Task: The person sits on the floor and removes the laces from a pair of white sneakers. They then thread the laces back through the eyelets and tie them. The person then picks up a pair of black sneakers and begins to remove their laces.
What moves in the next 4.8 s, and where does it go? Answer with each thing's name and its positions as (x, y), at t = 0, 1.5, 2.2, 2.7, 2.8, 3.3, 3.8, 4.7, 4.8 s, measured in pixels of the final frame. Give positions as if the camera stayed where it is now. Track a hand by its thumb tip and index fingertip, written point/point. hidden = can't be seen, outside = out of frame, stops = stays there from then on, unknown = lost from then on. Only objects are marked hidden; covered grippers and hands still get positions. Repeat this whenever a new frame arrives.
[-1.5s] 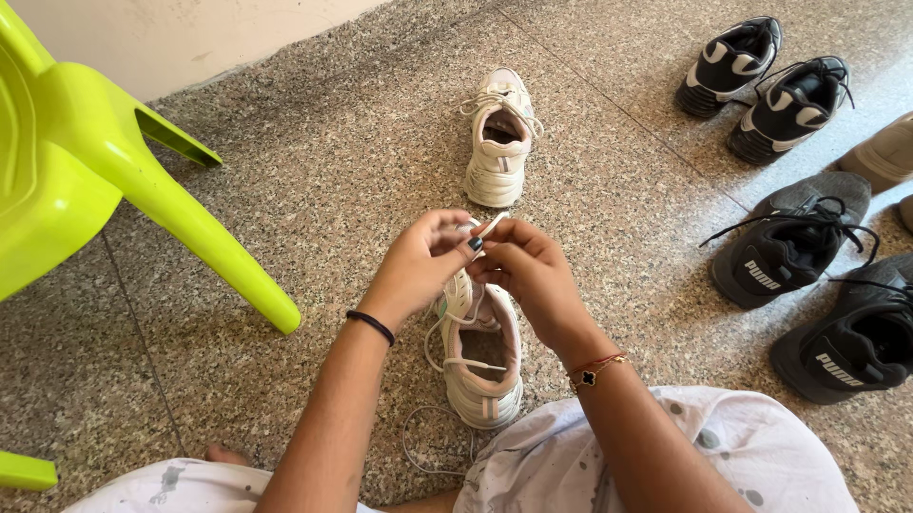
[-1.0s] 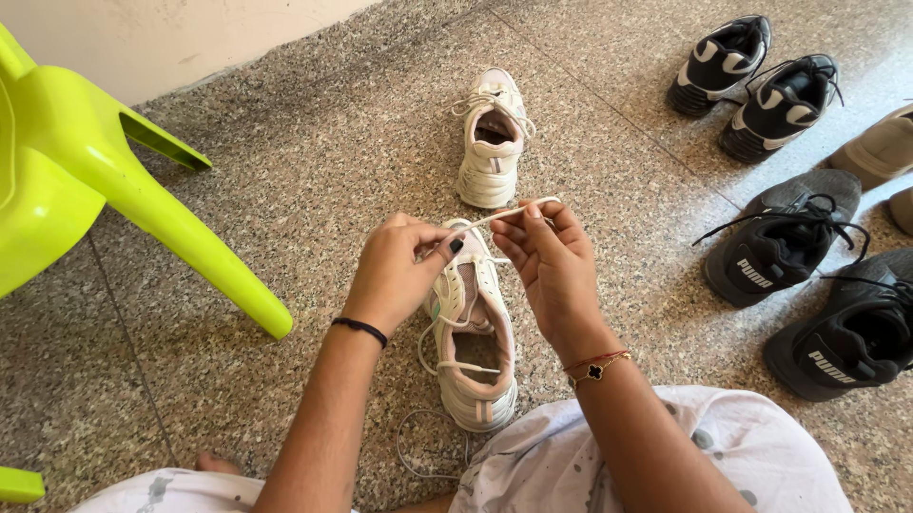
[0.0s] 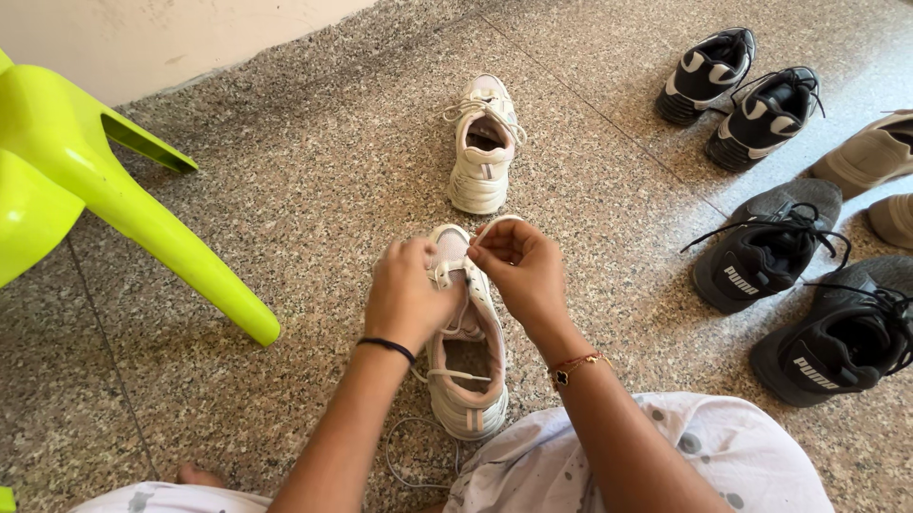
white shoelace: (459, 265) (439, 271) (444, 268) (452, 287) (451, 291) (453, 297) (461, 288) (475, 281) (472, 282)
left hand: (462, 281)/(430, 251) (437, 290)/(436, 274) (437, 280)/(429, 263) (434, 268)/(439, 257) (431, 268)/(439, 257) (440, 286)/(448, 269) (436, 255)/(443, 235) (460, 84)/(477, 43) (473, 53)/(489, 12)
right hand: (473, 252)/(481, 241) (465, 265)/(465, 260) (455, 279)/(467, 278) (454, 290)/(471, 299) (443, 324)/(459, 324) (443, 353)/(446, 341) (520, 240)/(514, 222) (585, 67)/(571, 17) (587, 46)/outside

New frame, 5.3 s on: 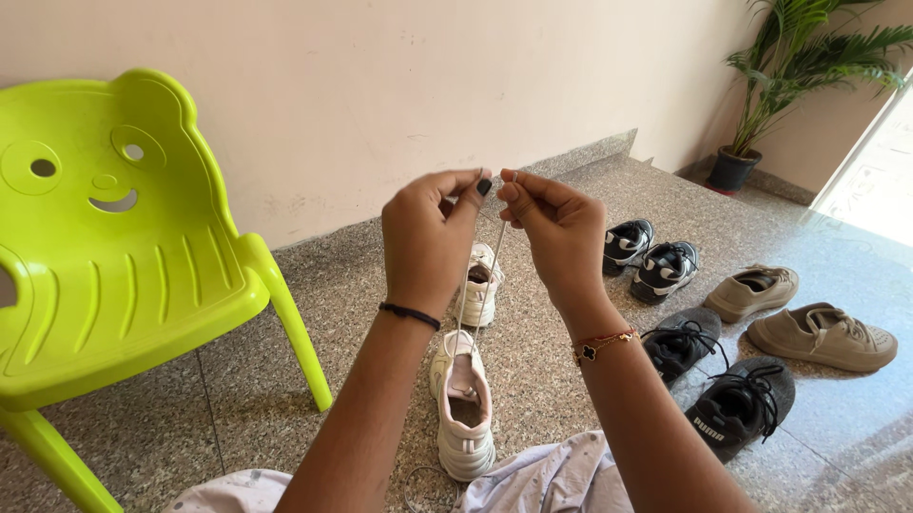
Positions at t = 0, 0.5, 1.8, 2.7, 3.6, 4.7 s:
white sneaker: (462, 402) (462, 402) (462, 402) (462, 402) (462, 402) (484, 418)
white shoelace: (478, 276) (490, 238) (502, 237) (513, 249) (469, 325) (499, 364)
left hand: (483, 183)/(485, 179) (488, 130)/(486, 132) (503, 115)/(505, 121) (524, 147)/(528, 151) (478, 230)/(489, 236) (500, 377)/(484, 359)
right hand: (508, 189)/(508, 175) (497, 114)/(495, 102) (511, 119)/(512, 110) (522, 150)/(523, 128) (513, 305)/(501, 282) (513, 368)/(504, 360)

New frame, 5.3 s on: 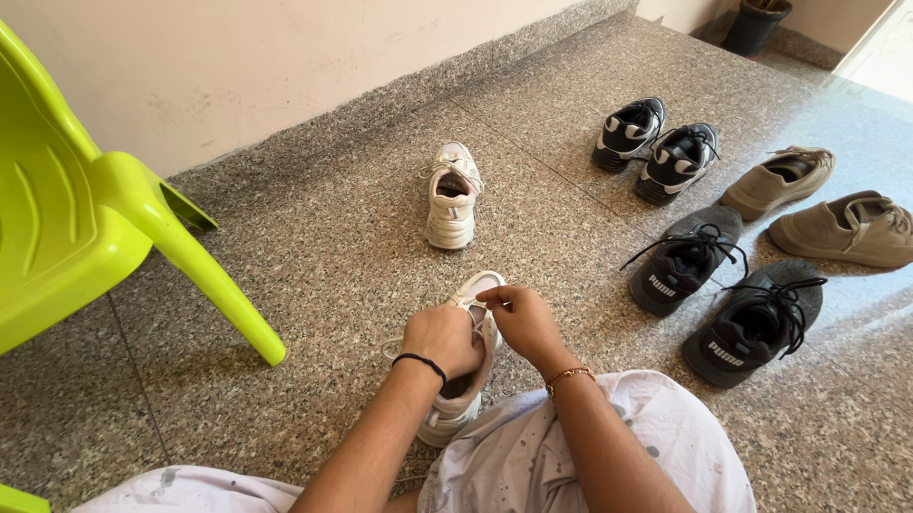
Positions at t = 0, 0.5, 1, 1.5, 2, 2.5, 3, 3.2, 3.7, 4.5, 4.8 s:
white sneaker: (465, 363) (456, 363) (457, 357) (457, 357) (457, 357) (448, 361) (441, 361) (440, 360) (447, 360) (450, 346) (449, 347)
white shoelace: (474, 313) (441, 306) (470, 242) (466, 261) (488, 251) (494, 244) (482, 235) (481, 239) (464, 270) (356, 269) (346, 317)
left hand: (473, 341)/(457, 342) (444, 225)/(460, 223) (455, 57)/(465, 98) (463, 258)/(473, 240) (474, 260)/(476, 260) (482, 252)/(486, 259) (471, 241)/(469, 250) (471, 248)/(465, 254) (453, 278)/(470, 246) (228, 149)/(234, 126) (270, 191)/(285, 185)
right hand: (496, 306)/(481, 295) (442, 342)/(444, 293) (458, 271)/(462, 284) (476, 254)/(468, 240) (489, 264)/(531, 223) (430, 322)/(482, 309) (427, 315)/(455, 299) (427, 322)/(447, 310) (428, 331)/(469, 297) (490, 286)/(483, 274) (468, 305)/(452, 287)

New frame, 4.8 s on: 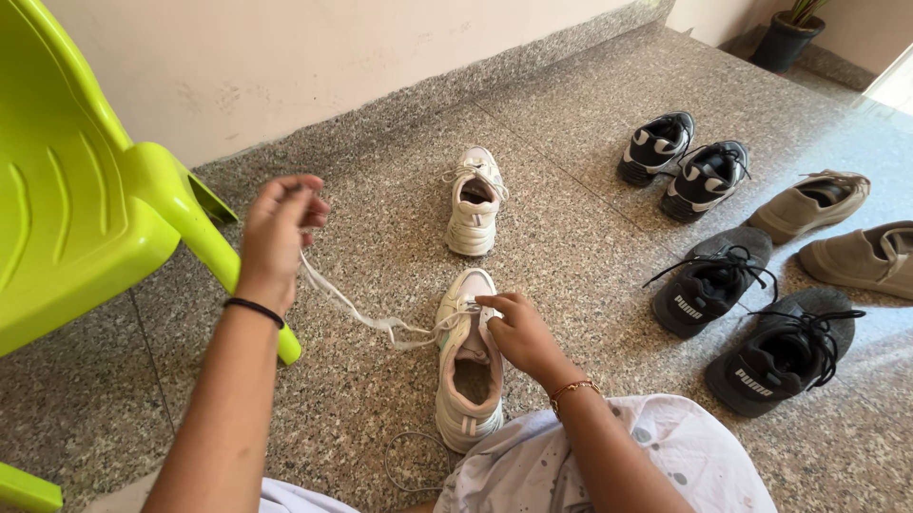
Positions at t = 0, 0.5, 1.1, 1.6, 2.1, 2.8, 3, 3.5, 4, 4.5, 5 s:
white shoelace: (371, 322) (363, 333) (449, 309) (423, 315) (450, 312) (467, 279) (492, 276) (497, 279) (484, 301) (476, 314) (467, 313)
left hand: (304, 191)/(319, 186) (469, 323)/(462, 303) (445, 304)/(442, 302) (413, 305)/(420, 280) (446, 324)/(441, 324) (467, 268)/(484, 260) (490, 285)/(495, 268) (486, 299)/(489, 295) (485, 312)/(476, 294) (463, 330)/(459, 324) (454, 325)/(452, 321)
right hand: (491, 317)/(475, 296) (485, 321)/(493, 298) (496, 318)/(489, 306) (475, 332)/(460, 325) (490, 290)/(496, 298) (453, 334)/(462, 319) (464, 313)/(462, 316) (521, 268)/(510, 268) (502, 285)/(499, 290) (483, 321)/(488, 318) (474, 318)/(480, 319)

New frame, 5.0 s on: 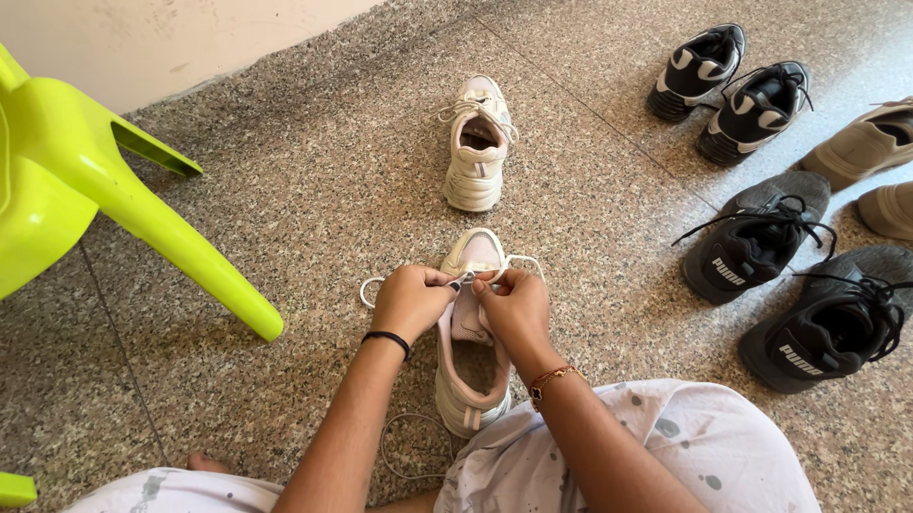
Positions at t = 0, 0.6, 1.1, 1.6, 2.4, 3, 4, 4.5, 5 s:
white shoelace: (468, 278) (469, 278) (443, 274) (441, 252) (437, 258) (387, 265) (444, 277) (425, 275) (436, 243)
left hand: (453, 292)/(450, 286) (448, 287)/(454, 280) (422, 256)/(427, 255) (401, 223)/(411, 219) (428, 239)/(447, 225) (289, 179)/(309, 171) (437, 279)/(436, 270) (410, 242)/(411, 237) (392, 210)/(390, 207)
right hand: (476, 283)/(482, 284) (467, 288)/(474, 290) (474, 290)/(499, 277) (439, 283)/(444, 274) (478, 282)/(460, 265) (503, 272)/(486, 257) (479, 277)/(477, 270) (487, 262)/(495, 254) (453, 271)/(445, 270)

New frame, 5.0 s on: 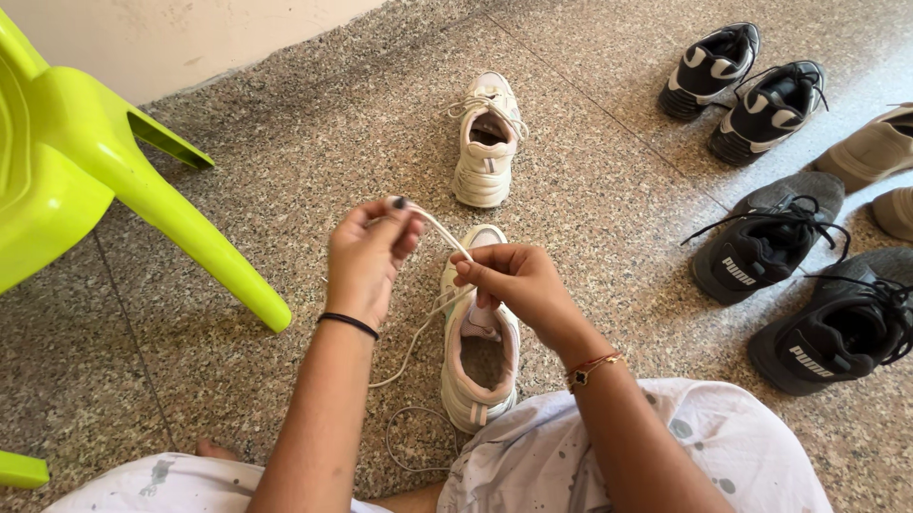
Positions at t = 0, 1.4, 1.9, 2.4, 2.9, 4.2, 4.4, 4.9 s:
white shoelace: (445, 239) (458, 263) (461, 261) (462, 263) (465, 264) (486, 231) (491, 220) (508, 235)
left hand: (402, 206)/(400, 203) (456, 259)/(441, 253) (480, 278)/(471, 271) (485, 280)/(472, 279) (490, 281)/(477, 280) (499, 248)/(494, 246) (483, 212)/(488, 198) (497, 273)/(497, 234)
right hand: (462, 267)/(454, 266) (488, 286)/(509, 279) (514, 284)/(517, 285) (515, 279)/(510, 283) (515, 276)/(510, 282) (518, 213)/(514, 197) (509, 262)/(497, 245) (527, 200)/(516, 192)

